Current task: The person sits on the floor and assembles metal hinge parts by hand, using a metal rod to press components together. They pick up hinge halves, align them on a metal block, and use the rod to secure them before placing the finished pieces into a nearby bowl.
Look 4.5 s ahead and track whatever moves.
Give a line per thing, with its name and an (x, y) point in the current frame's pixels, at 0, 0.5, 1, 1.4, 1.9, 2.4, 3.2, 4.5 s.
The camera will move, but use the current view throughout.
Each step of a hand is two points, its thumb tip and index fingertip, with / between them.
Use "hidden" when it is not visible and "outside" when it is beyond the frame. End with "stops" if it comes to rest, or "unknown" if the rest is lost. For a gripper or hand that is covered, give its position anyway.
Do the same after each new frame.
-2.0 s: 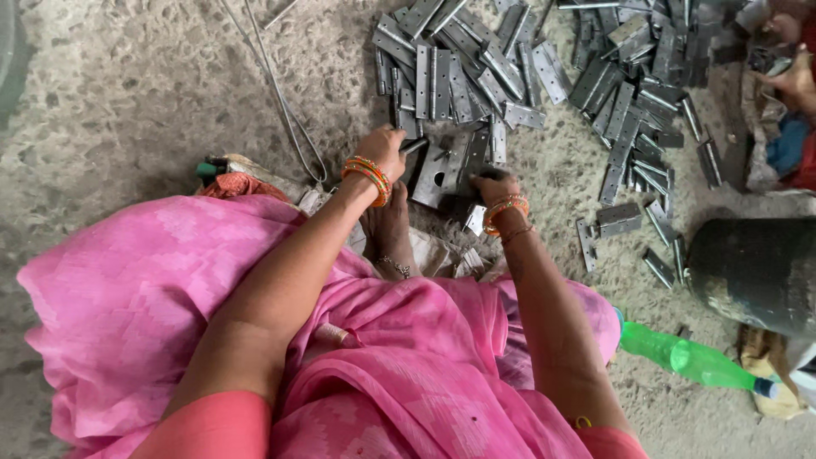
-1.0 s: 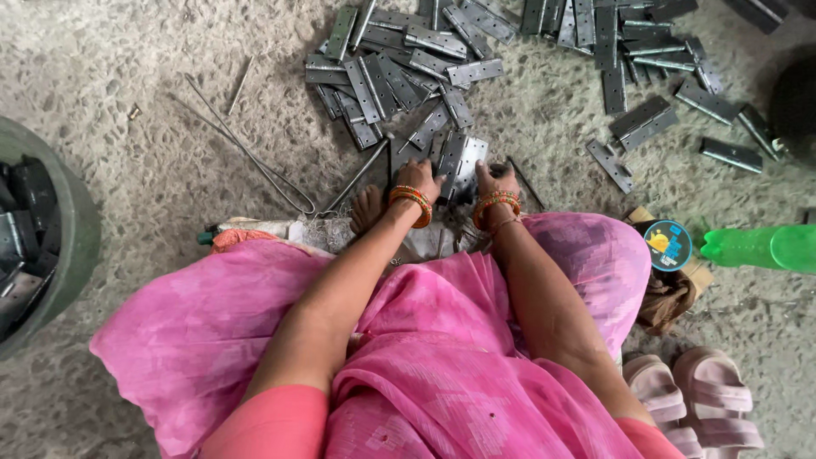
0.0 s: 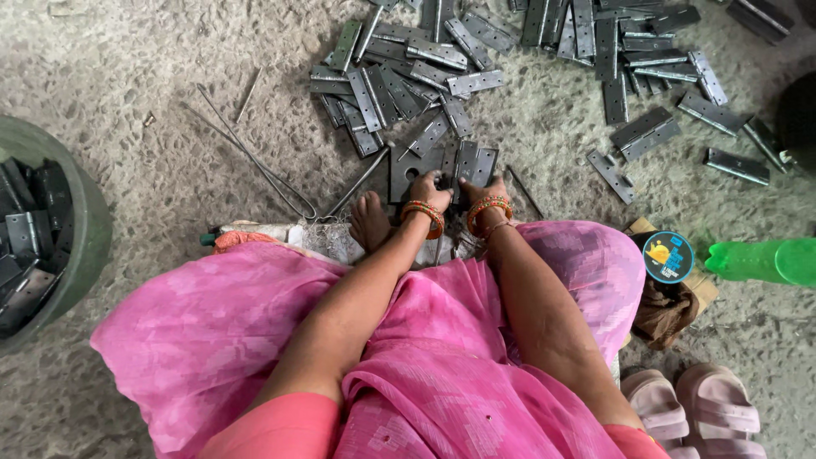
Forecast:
long steel bolt rod: (360, 182) (360, 182) (360, 182) (360, 182) (360, 182) (360, 182) (368, 166) (448, 177)
stack of metal hinges: (469, 170) (463, 176) (449, 168) (436, 167) (429, 164) (425, 160) (436, 157) (433, 164)
left hand: (461, 184)/(446, 161) (455, 189)/(434, 179) (445, 180)/(419, 162) (428, 170)/(428, 140) (408, 171)/(411, 139) (313, 195)/(305, 187) (355, 177)/(342, 177) (414, 203)/(415, 184)
right hand: (450, 174)/(488, 174) (446, 185)/(481, 188) (429, 172)/(449, 168) (411, 167)/(424, 132) (400, 171)/(411, 139) (403, 159)/(416, 136) (412, 157)/(430, 129) (416, 162)/(431, 139)

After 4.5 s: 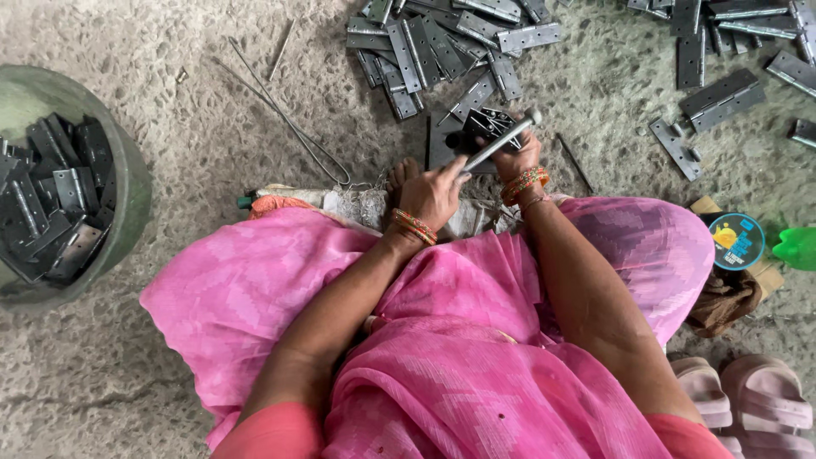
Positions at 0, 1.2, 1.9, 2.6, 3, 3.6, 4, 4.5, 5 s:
long steel bolt rod: (495, 145) (492, 108) (484, 119) (474, 120) (475, 119) (474, 119) (325, 131) (349, 131) (349, 131)
left hand: (464, 176)/(467, 154) (452, 155)/(448, 132) (448, 154)/(447, 134) (439, 152)/(439, 130) (443, 151)/(441, 133) (436, 150)/(434, 134) (336, 133)/(331, 135) (444, 141)/(429, 95) (489, 153)/(463, 126)
right hand: (470, 130)/(489, 103) (464, 131)/(483, 102) (463, 129)/(478, 103) (463, 129)/(476, 106) (462, 127)/(476, 105) (464, 129)/(475, 109) (463, 126)/(478, 105) (465, 130)/(479, 104) (478, 127)/(487, 137)

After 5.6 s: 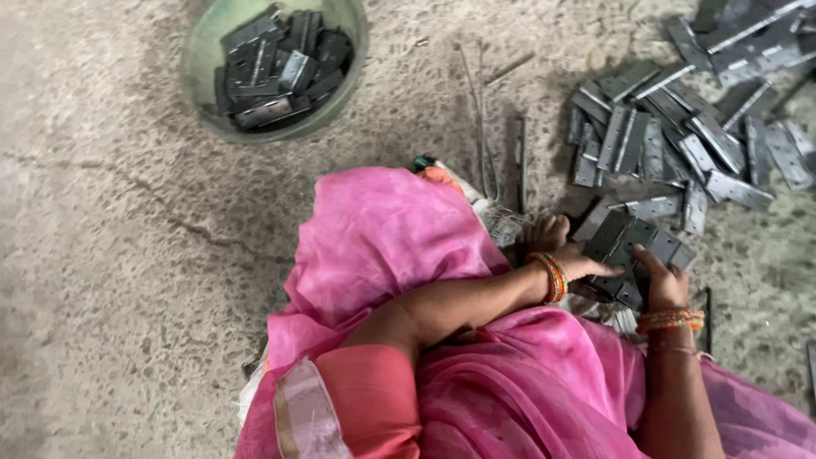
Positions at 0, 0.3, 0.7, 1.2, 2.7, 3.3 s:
stack of metal hinges: (634, 255) (578, 239) (451, 105) (281, 80) hidden hidden
perforated metal hinge leaf: (653, 207) (653, 207) (653, 207) (653, 207) (653, 207) (636, 200)
left hand: (626, 275)/(598, 249) (575, 255)/(581, 234) (446, 116)/(454, 122) (412, 66)/(415, 62) (726, 215)/(744, 189) (708, 205)/(704, 189)
right hand: (640, 244)/(638, 248) (613, 231)/(601, 240) (583, 222)/(564, 213) (632, 244)/(618, 233) (787, 226)/(779, 227) (791, 223)/(781, 223)

